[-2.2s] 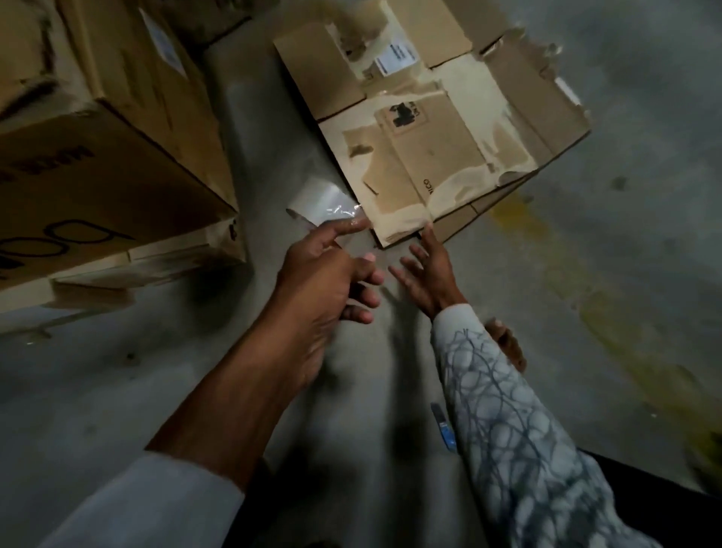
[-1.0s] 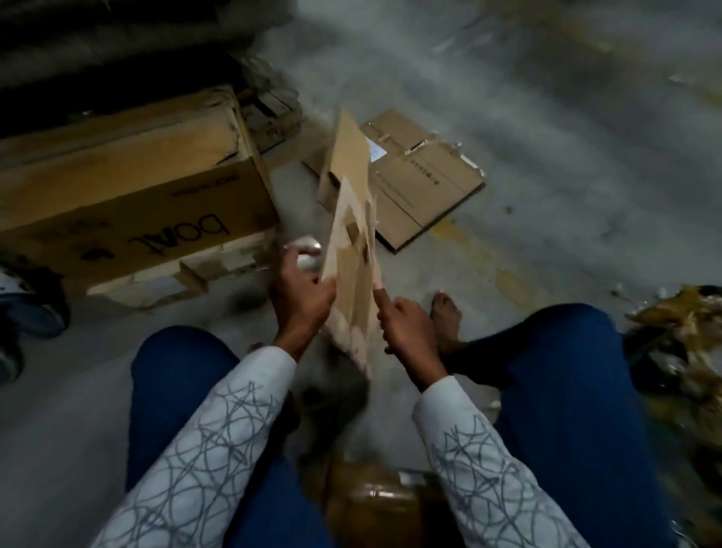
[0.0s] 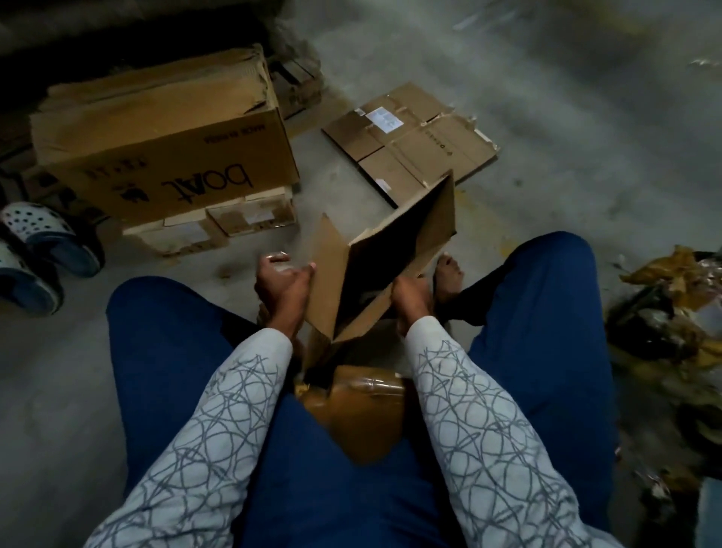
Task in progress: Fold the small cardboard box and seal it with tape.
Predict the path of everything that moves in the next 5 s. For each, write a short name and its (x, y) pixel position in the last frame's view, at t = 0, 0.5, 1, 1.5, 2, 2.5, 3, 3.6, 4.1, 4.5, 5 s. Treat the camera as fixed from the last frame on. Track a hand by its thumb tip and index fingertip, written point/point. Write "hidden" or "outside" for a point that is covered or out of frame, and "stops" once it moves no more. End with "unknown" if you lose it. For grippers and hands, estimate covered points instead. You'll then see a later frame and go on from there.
small cardboard box: (378, 271) (355, 244) (338, 256) (338, 243) (330, 241) (330, 217) (328, 229) (325, 231) (325, 228) (323, 220) (327, 226)
roll of clear tape: (276, 269) (235, 277) (235, 288) (235, 297) (230, 297) (254, 281) (277, 297) (278, 278) (248, 292) (252, 233) (257, 246)
left hand: (314, 264)/(287, 259) (265, 265)/(243, 266) (259, 282)/(241, 291) (268, 279)/(255, 286) (265, 278)/(256, 280) (298, 267)/(272, 252) (334, 299)/(307, 276) (348, 307)/(315, 277) (311, 261)/(257, 282) (256, 191)/(243, 222) (292, 239)/(276, 238)
right hand: (399, 281)/(395, 282) (382, 282)/(397, 280) (340, 331)/(345, 291) (305, 257)/(320, 260) (315, 275)/(313, 227) (318, 263)/(304, 206) (319, 232)/(310, 209) (367, 241)/(379, 249) (356, 302)/(369, 268) (364, 302)/(360, 267) (356, 299)/(359, 266)

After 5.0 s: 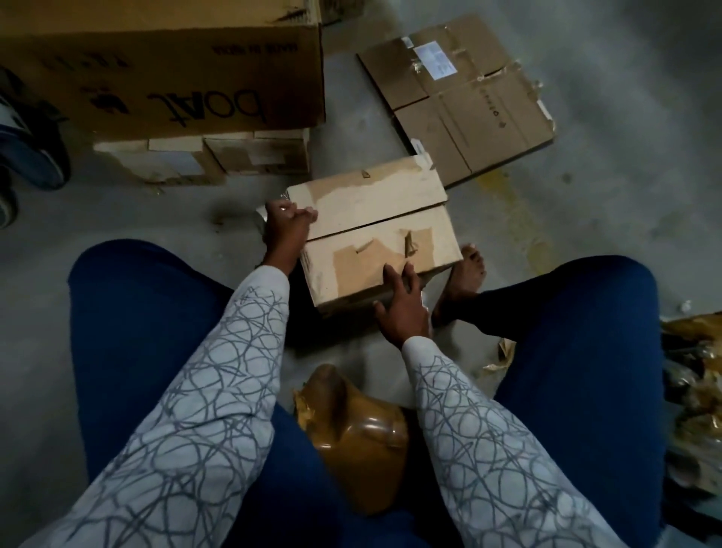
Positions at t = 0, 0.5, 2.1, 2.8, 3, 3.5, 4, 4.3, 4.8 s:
roll of clear tape: (269, 215) (291, 242) (391, 212) (385, 204) (392, 220) (427, 210) (456, 202) (458, 204) (460, 207)
left hand: (313, 213)/(293, 209) (309, 233)/(312, 229) (281, 241)/(284, 249) (370, 240)/(356, 207) (377, 259)/(361, 218) (383, 255)/(354, 215) (338, 227)/(295, 222) (301, 220)/(293, 250) (302, 217)/(285, 237)
right hand: (378, 303)/(388, 264) (328, 280)/(345, 245) (372, 217)/(379, 210) (369, 184)/(383, 188) (378, 217)/(392, 207) unknown

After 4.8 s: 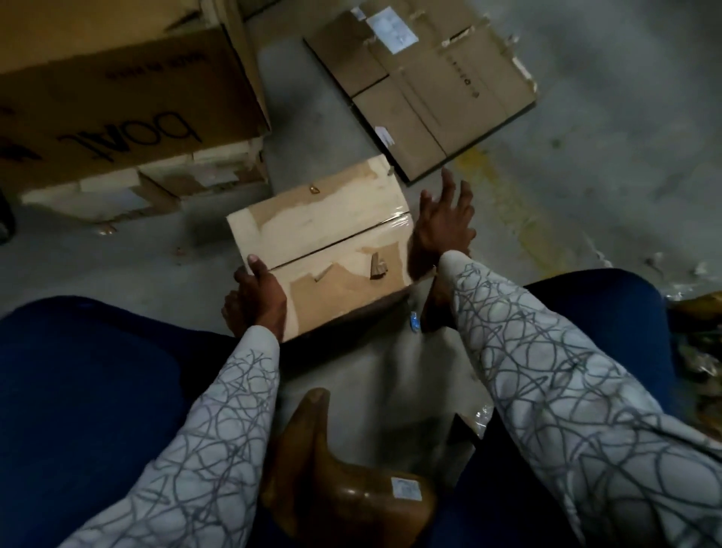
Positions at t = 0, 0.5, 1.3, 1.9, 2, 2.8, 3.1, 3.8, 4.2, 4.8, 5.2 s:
small cardboard box: (327, 246) (340, 266) stops
roll of clear tape: (429, 207) (432, 211) (432, 211) (433, 216) (436, 216) (452, 213) (451, 213) (429, 166) (246, 356) (294, 430) (323, 385)
small blue-handled knife: (414, 320) (414, 320) (437, 286) (448, 253) (449, 253) (442, 240) (435, 238) (465, 247) (357, 307) (337, 300) (337, 300)
left hand: (245, 254)/(238, 271) (422, 335)/(431, 319) (435, 313)/(449, 309) (438, 214)/(426, 203) (437, 214)/(433, 212) (430, 215)/(435, 208) (422, 207)/(437, 207) (415, 200)/(420, 167) (235, 365)/(237, 323) (277, 408)/(283, 373) (319, 410)/(301, 371)
right hand: (426, 193)/(444, 171) (434, 309)/(437, 322) (444, 277)/(436, 289) (450, 254)/(453, 252) (449, 254)/(453, 252) (447, 245)/(446, 236) (439, 247)/(440, 236) (469, 255)/(466, 255) (357, 321)/(360, 316) (290, 418)/(295, 380) (309, 417)/(314, 380)

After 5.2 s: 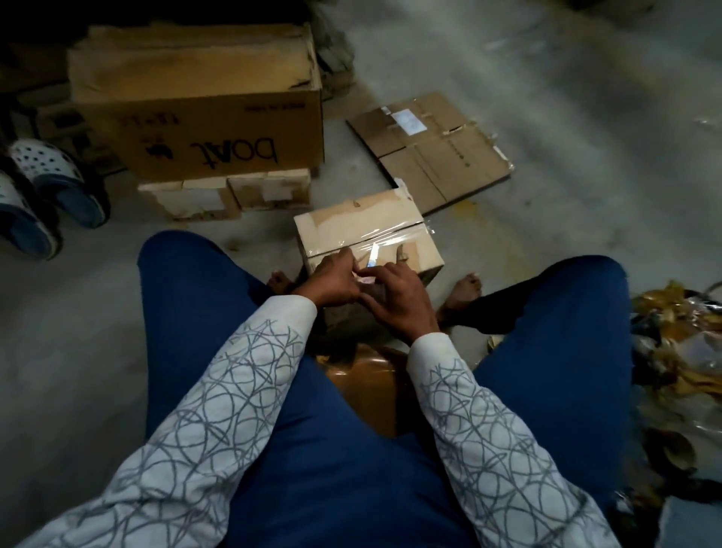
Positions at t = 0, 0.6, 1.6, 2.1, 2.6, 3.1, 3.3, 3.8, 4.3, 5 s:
roll of clear tape: (368, 288) (381, 270) (367, 278) (362, 301) (359, 288) (342, 312) (341, 322) (340, 319) (339, 322) (338, 344)
left hand: (368, 294)/(356, 271) (372, 266)/(376, 260) (363, 262)/(367, 261) (307, 215)/(312, 212) (316, 194)/(315, 198) (303, 191)/(305, 190) (293, 186)/(296, 185) (303, 204)/(302, 204) (293, 207)/(287, 204) (317, 229)/(306, 212)
right hand: (360, 298)/(366, 275) (379, 274)/(387, 253) (360, 273)/(375, 260) (354, 291)/(366, 286) (339, 278)/(354, 272) (318, 273)/(332, 283) (321, 286)/(329, 295) (322, 280)/(330, 295) (322, 286)/(332, 298) (322, 296)/(332, 312)

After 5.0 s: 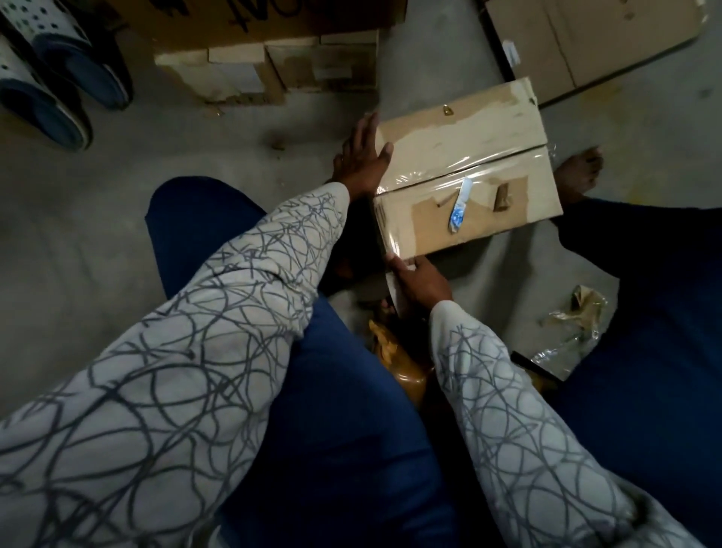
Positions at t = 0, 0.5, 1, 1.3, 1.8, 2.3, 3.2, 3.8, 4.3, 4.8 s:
small cardboard box: (465, 172) (461, 173) (458, 164) (458, 164) (445, 153) (430, 144) (420, 144) (395, 109) stops
roll of clear tape: (398, 288) (392, 287) (395, 274) (401, 277) (380, 263) (378, 265) (392, 267) (356, 221) (358, 222) (354, 234)
left hand: (387, 147)/(374, 116) (383, 143)/(359, 119) (383, 227)/(392, 239) (398, 251)/(390, 257) (367, 235)/(366, 235) (379, 239)/(382, 241) (393, 243)/(403, 244) (338, 194)/(354, 198) (348, 189)/(358, 194) (335, 210)/(314, 211)
right hand: (389, 251)/(398, 265) (382, 251)/(398, 273) (402, 252)/(404, 263) (407, 249)/(411, 260) (383, 222)/(385, 249) (394, 213)/(397, 229) (403, 228)/(407, 246) (390, 190)/(383, 180) (373, 187)/(365, 178) (340, 189)/(362, 175)

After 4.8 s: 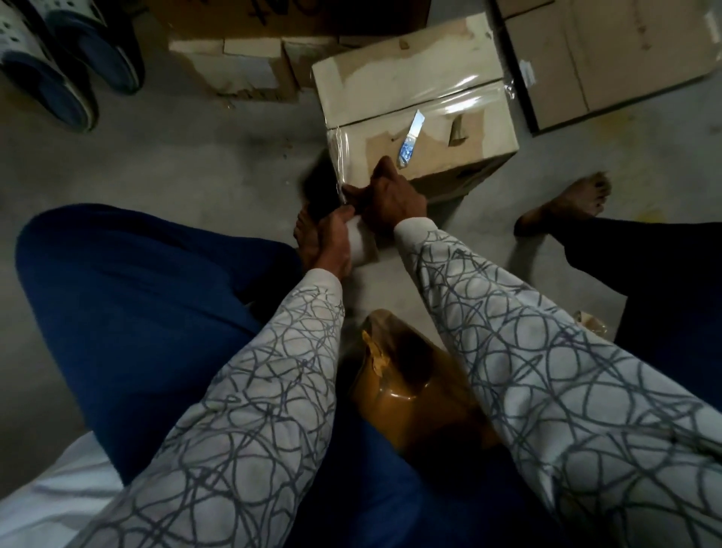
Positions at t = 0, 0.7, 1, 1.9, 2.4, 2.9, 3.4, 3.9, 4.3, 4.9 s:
roll of clear tape: (357, 240) (362, 242) (366, 245) (362, 247) (398, 239) (438, 230) (477, 218) (496, 267) (472, 290) (558, 184)
small blue-handled knife: (411, 139) (389, 140) (369, 193) (358, 203) (356, 192) (499, 190) hidden hidden hidden (630, 120)
left hand: (339, 213)/(317, 213) (353, 213)/(342, 216) (352, 201)/(321, 212) (344, 217)/(335, 215) (345, 236)/(340, 237) (444, 203)/(439, 199) (478, 183)/(476, 177) (496, 181)/(494, 184) (481, 68)/(488, 77) outside
right hand: (346, 190)/(370, 179) (395, 178)/(401, 163) (386, 193)/(389, 191) (376, 204)/(365, 200) (375, 200)/(374, 192) (481, 229)/(467, 195) (480, 214)/(469, 236) (496, 248)/(488, 275) (499, 247)/(476, 288) (569, 118)/(567, 137)

